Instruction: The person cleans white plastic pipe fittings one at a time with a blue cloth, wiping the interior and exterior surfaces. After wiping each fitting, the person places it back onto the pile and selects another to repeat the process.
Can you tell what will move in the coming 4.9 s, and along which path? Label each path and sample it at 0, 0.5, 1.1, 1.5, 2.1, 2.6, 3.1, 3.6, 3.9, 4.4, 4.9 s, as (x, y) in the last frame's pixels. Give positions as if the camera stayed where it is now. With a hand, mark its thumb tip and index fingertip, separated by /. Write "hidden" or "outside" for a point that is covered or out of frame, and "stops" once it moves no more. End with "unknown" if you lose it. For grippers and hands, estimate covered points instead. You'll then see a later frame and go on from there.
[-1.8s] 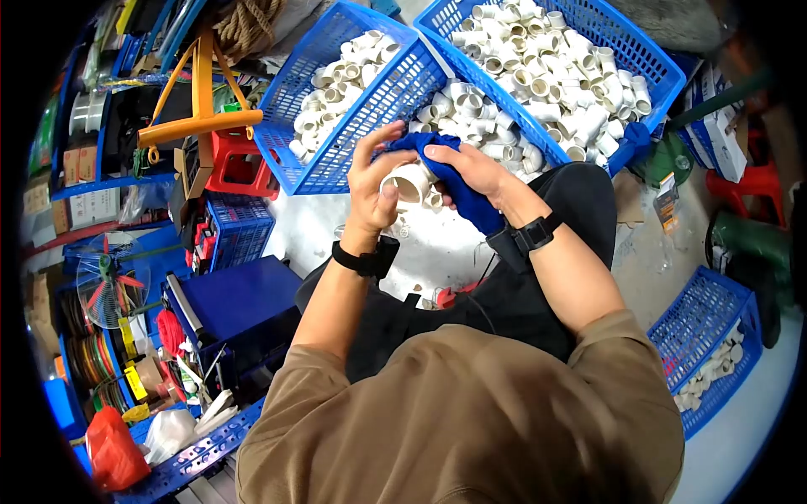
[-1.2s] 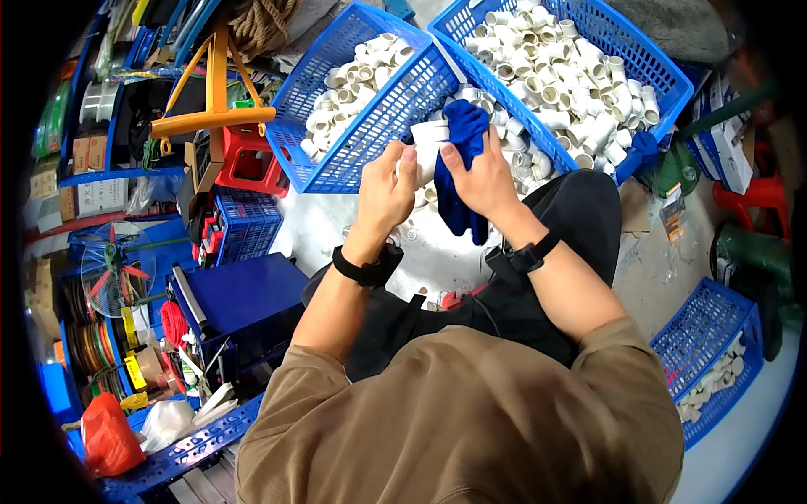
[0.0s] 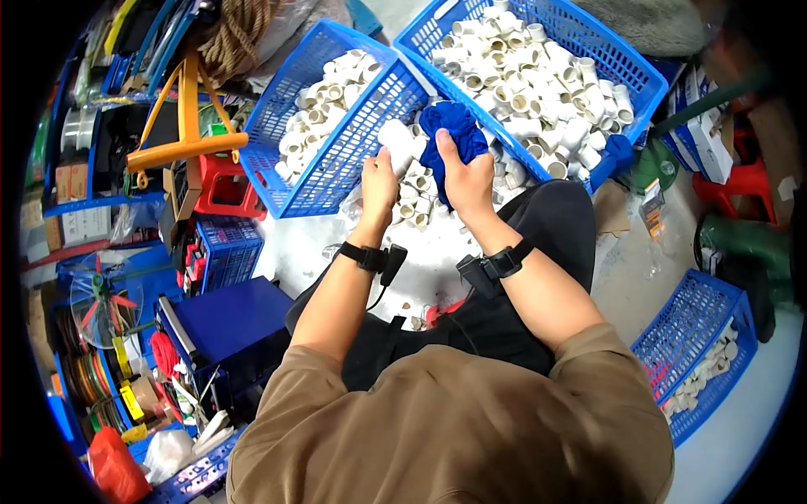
blue cloth: (449, 134) (450, 142) (514, 131) (457, 124) (429, 147) (373, 207) (347, 267) (300, 290) (307, 302) (304, 281) (310, 289)
white pipe fitting: hidden hidden hidden hidden (398, 150) (361, 235) (337, 288) (302, 302) (302, 307) (293, 294) (291, 281)
left hand: (383, 144)/(396, 160) (460, 124)/(470, 123) (422, 168)/(406, 160) (409, 147)/(388, 148) (385, 163)/(395, 130) (373, 224)/(390, 207) (308, 271)/(358, 248) (266, 278)/(307, 250) (269, 269)/(306, 251) (262, 279)/(292, 266) (270, 285)/(305, 263)
right hand: (440, 131)/(442, 128) (473, 132)/(452, 116) (565, 119)/(523, 90) (453, 116)/(477, 113) (420, 176)/(418, 158) (374, 263)/(362, 191) (359, 297)/(325, 254) (322, 324)/(279, 277) (323, 317)/(291, 294) (327, 299)/(291, 277) (301, 306)/(295, 273)

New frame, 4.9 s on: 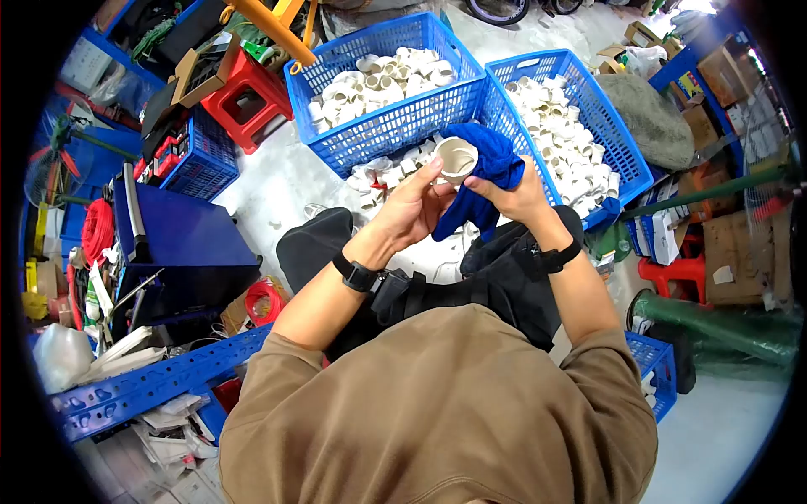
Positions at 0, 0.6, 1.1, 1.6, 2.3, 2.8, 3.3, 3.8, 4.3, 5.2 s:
blue cloth: (487, 170) (488, 167) (466, 105) (409, 117) (411, 123) (415, 117) (422, 109) (416, 105) (437, 78) (419, 132)
red plastic stool: (449, 291) (449, 291) (449, 291) (449, 291) (427, 316) (405, 287) (404, 261) stops
short white pipe coupling: hidden hidden hidden hidden hidden hidden hidden hidden (463, 103) (448, 115)
left hand: (434, 152)/(460, 156) (452, 150)/(456, 158) (441, 102)/(428, 91) (408, 107)/(403, 108) (409, 116)/(405, 118) (413, 109)/(409, 111) (424, 103)/(416, 104) (419, 102)/(413, 101) (426, 99)/(433, 81) (401, 91)/(437, 97)
right hand: (467, 181)/(470, 154) (473, 173)/(484, 156) (474, 96)/(466, 92) (403, 212)/(406, 199) (391, 322)/(394, 335) (389, 281)/(382, 288) (442, 182)/(446, 189) (456, 180)/(478, 190) (454, 104)/(465, 100) (453, 138)/(470, 98)

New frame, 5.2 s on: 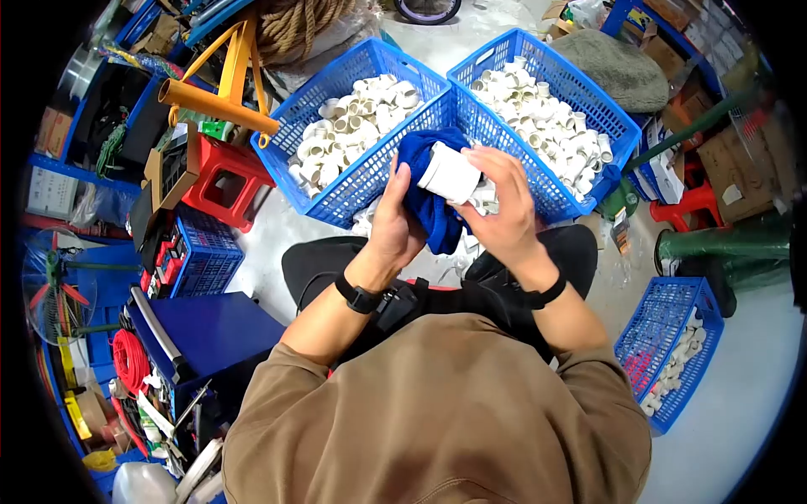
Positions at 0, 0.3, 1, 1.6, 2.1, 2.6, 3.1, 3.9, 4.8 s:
blue cloth: (425, 195) (424, 175) (408, 167) (420, 221) (413, 202) (342, 158) (302, 141) (306, 142) (373, 120)
short white pipe coupling: (450, 173) (432, 210) (436, 184) (427, 190) (535, 105) hidden hidden hidden hidden
left hand: (393, 160)/(429, 151) (399, 157)/(440, 169) (407, 161)/(413, 158) (401, 163)/(434, 167) (390, 172)/(416, 175) (309, 144)/(337, 127) (281, 137)/(295, 123) (295, 142)/(306, 135) (395, 157)/(369, 115)
right hand: (462, 194)/(471, 156) (446, 235)/(466, 206) (435, 204)/(441, 164) (451, 204)/(444, 164) (521, 124)/(547, 108) (458, 177)/(470, 165) (392, 209)/(396, 200) (389, 221)/(406, 216) (402, 127)/(397, 124)

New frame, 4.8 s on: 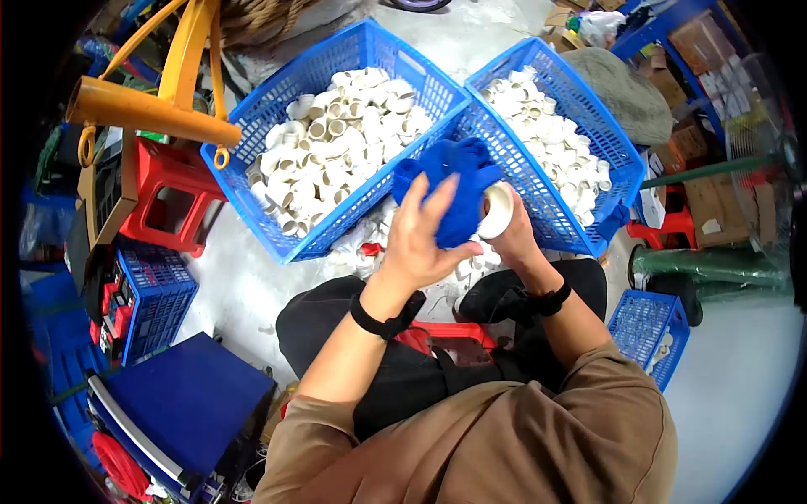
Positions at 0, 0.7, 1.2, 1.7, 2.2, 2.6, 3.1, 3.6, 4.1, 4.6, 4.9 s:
blue cloth: (451, 183) (473, 236) (479, 283) (398, 187) (441, 193) (477, 203) (467, 234) (443, 203) (443, 285) (468, 202) (437, 231)
white tee pipe fitting: (493, 212) (491, 292) (478, 224) (446, 216) (490, 227) (494, 253) (512, 216) (488, 209) (475, 252) (497, 225) (472, 240)
left hand: (480, 246)/(451, 178) (458, 209)/(491, 220) (439, 220)/(492, 212) (397, 216)/(428, 190) (473, 244)/(450, 201) (474, 220)/(468, 197) (455, 218)/(487, 202) (443, 204)/(451, 189) (452, 220)/(487, 241) (475, 227)/(461, 194) (438, 194)/(461, 206)
right hand: (486, 195)/(469, 183) (498, 297)/(502, 259) (493, 239)/(517, 198) (459, 274)/(496, 228) (495, 209)/(505, 209) (484, 257)/(514, 230) (520, 224)/(557, 204) (484, 235)/(514, 219) (491, 281)/(495, 235) (484, 234)/(487, 226) (465, 272)/(495, 218)

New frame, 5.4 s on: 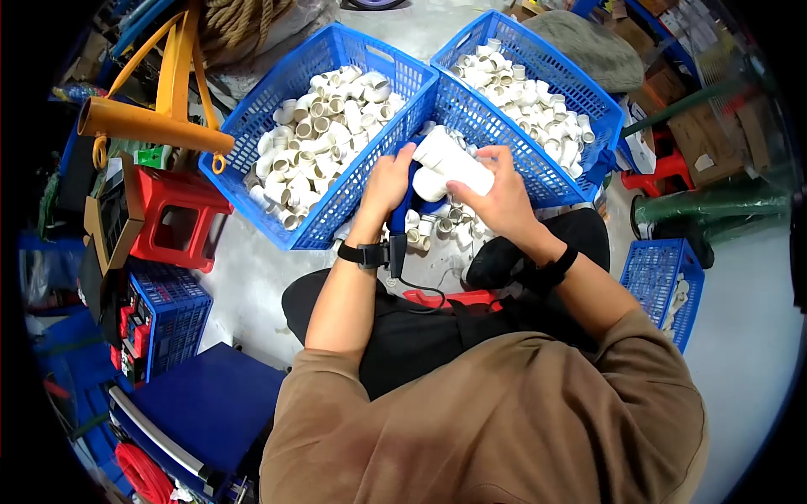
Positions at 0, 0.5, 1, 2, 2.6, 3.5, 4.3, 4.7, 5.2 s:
blue cloth: (410, 202) (451, 143) (429, 137) (432, 177) (306, 154) (275, 174) (277, 173) (277, 172) (359, 145)
white tee pipe fitting: (449, 166) (458, 168) (466, 170) (496, 144) hidden hidden hidden hidden hidden
left hand: (407, 142)/(410, 158) (454, 159)/(431, 135) (443, 153)/(416, 136) (430, 148)/(417, 157) (266, 143)/(280, 140) (242, 174)/(258, 170) (245, 178)/(262, 171) (249, 173)/(263, 169) (365, 163)/(352, 160)
right hand: (453, 183)/(478, 151) (470, 157)/(486, 148) (488, 137)/(497, 139) (526, 133)/(513, 148) (467, 152)/(469, 152) (375, 263)/(379, 262) (368, 272)/(372, 270) (370, 267)/(375, 264) (407, 172)/(410, 159)

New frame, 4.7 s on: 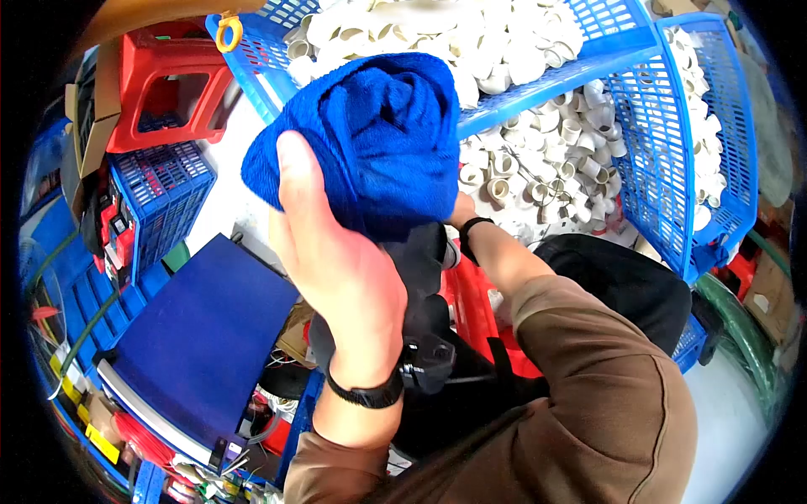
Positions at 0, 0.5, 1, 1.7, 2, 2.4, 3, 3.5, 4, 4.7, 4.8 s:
blue cloth: (366, 142) (640, 269) (709, 439) (698, 480) outside outside (604, 473) (692, 460) outside (666, 500) (670, 487)
white U-bend pipe fitting: hidden (608, 234) (676, 348) (706, 481) (693, 500) outside (659, 473) (664, 492) outside outside outside
left hand: (274, 141)/(321, 111) (621, 317)/(602, 281) (692, 457)/(726, 438) outside/(721, 457) unknown
right hand: (431, 204)/(438, 198) (615, 251)/(617, 206) (686, 467)/(721, 453) unknown

